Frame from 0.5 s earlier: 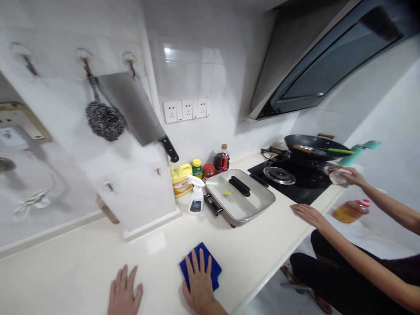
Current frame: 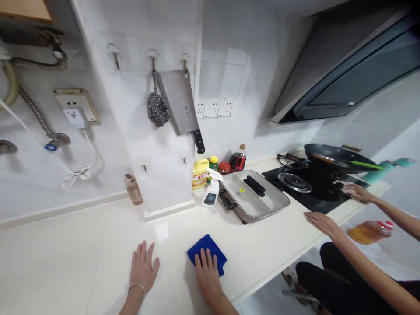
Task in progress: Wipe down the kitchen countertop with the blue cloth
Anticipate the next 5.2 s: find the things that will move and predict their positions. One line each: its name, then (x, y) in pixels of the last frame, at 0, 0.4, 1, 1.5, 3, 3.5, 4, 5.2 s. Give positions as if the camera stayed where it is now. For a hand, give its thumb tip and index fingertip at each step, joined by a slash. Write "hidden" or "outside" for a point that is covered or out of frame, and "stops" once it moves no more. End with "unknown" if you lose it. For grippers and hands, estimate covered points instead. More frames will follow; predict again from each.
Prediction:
blue cloth: (207, 255) (209, 257) (213, 259) (215, 257) (180, 253) (212, 269) hidden (273, 235)

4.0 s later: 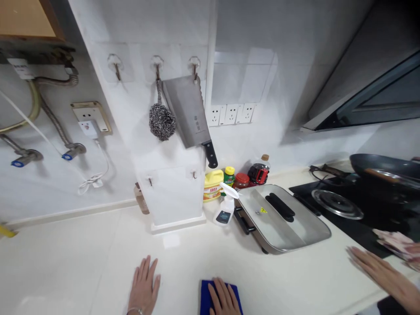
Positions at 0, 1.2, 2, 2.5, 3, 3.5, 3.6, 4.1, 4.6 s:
blue cloth: hidden (306, 273) (235, 289) (222, 304) (214, 309) (218, 296) (222, 294) (231, 277) (200, 243)
left hand: (157, 278)/(156, 260) (159, 275)/(156, 258) (158, 277)/(155, 261) (119, 283)/(126, 272) (109, 299)/(118, 287) (109, 300)/(117, 288) (110, 300)/(119, 288) (127, 282)/(125, 265) (131, 284)/(122, 266)

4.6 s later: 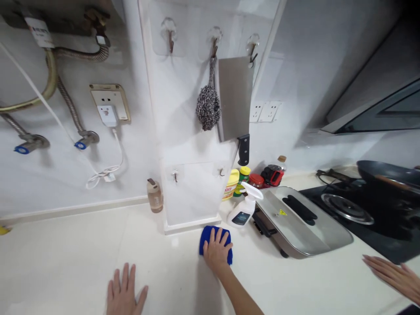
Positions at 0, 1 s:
blue cloth: (215, 244) (193, 270)
left hand: (143, 288)/(131, 268) (211, 280)/(208, 257)
right hand: (207, 243)/(212, 230) outside/(252, 298)

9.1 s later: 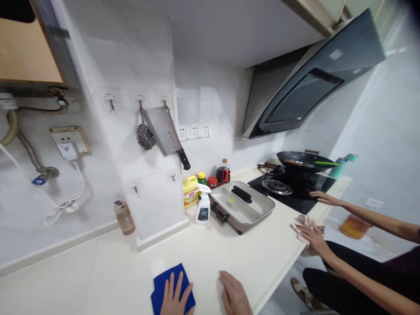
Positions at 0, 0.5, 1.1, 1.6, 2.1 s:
blue cloth: (172, 290) (172, 292) (172, 294) (189, 244) (167, 263)

